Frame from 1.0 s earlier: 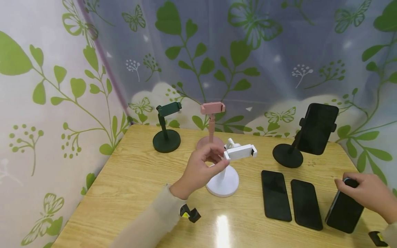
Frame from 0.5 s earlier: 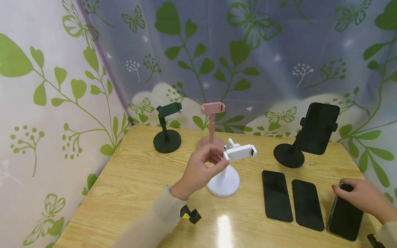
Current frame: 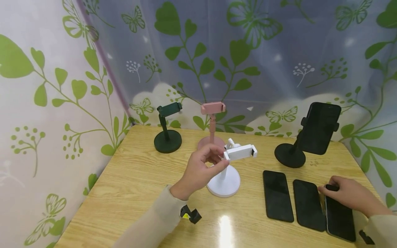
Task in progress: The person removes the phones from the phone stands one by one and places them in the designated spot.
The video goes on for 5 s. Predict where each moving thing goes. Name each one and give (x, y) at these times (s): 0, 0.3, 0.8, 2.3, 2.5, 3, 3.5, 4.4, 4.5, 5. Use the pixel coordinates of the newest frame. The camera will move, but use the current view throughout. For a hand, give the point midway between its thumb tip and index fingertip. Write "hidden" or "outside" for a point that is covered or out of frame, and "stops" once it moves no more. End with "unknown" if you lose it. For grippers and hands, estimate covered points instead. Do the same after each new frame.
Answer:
black smartphone with silver edge: (340, 214) (339, 213) (348, 216) stops
white phone stand: (225, 170) (225, 170) (226, 170) (234, 166) (239, 160) (250, 146) (254, 141) (259, 135) stops
left hand: (225, 158) (225, 157) (224, 157) (230, 143) (237, 138) (249, 127) (253, 122) (246, 135) (252, 145) (292, 135)
right hand: (318, 185) (315, 185) (311, 184) (289, 186) (292, 186) (294, 187) (299, 191) (306, 188) (308, 186) (324, 171)

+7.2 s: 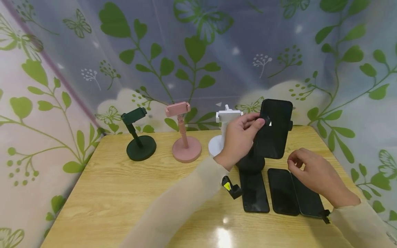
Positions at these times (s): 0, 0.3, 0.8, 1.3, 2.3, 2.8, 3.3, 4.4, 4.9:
black phone stand: (251, 158) (243, 161) (213, 179) (185, 195) (175, 198) (175, 197) (179, 192) stops
black smartphone: (274, 129) (262, 133) (225, 145) (193, 162) (192, 174) (193, 175) (196, 176) (197, 178) (197, 179)
left hand: (259, 118) (247, 122) (211, 135) (178, 151) (178, 167) (178, 168) (183, 162) (184, 163) (184, 166)
right hand: (284, 162) (282, 162) (269, 160) (254, 162) (219, 157) (186, 150) (181, 149) (185, 152) (182, 155)

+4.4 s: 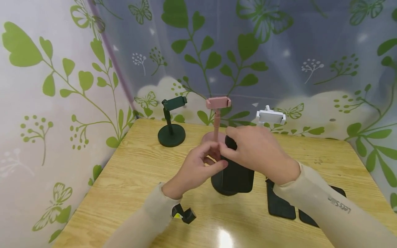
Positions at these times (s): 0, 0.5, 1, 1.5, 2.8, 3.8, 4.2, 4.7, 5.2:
right hand: (229, 145) (226, 147) (227, 148) (229, 147) (230, 150) (231, 152) stops

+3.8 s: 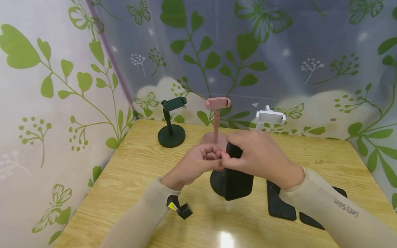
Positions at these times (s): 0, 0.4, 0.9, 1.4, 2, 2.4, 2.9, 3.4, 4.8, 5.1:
black phone stand: (218, 181) (218, 181) (218, 181) (219, 182) (219, 181) (221, 179) (228, 172) stops
black smartphone: (238, 176) (239, 176) (239, 177) (239, 179) (240, 179) (240, 174) (263, 165) (306, 176) (284, 239) (285, 242)
right hand: (231, 153) (231, 153) (232, 153) (233, 152) (233, 152) (234, 147) (262, 139) (301, 152) (265, 209) (259, 215)

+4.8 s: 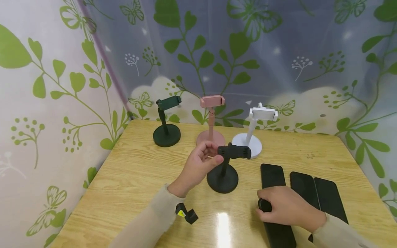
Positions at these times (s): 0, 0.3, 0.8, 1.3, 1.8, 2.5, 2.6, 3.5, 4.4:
black phone stand: (224, 168) (224, 168) (224, 168) (224, 168) (225, 168) (226, 167) (227, 167) (276, 152) (296, 132)
left hand: (219, 152) (221, 152) (221, 153) (222, 156) (225, 153) (218, 151) (220, 152) (250, 141) (232, 146)
right hand: (259, 203) (254, 209) (247, 217) (247, 217) (245, 217) (243, 151) (244, 151) (302, 121) (320, 107)

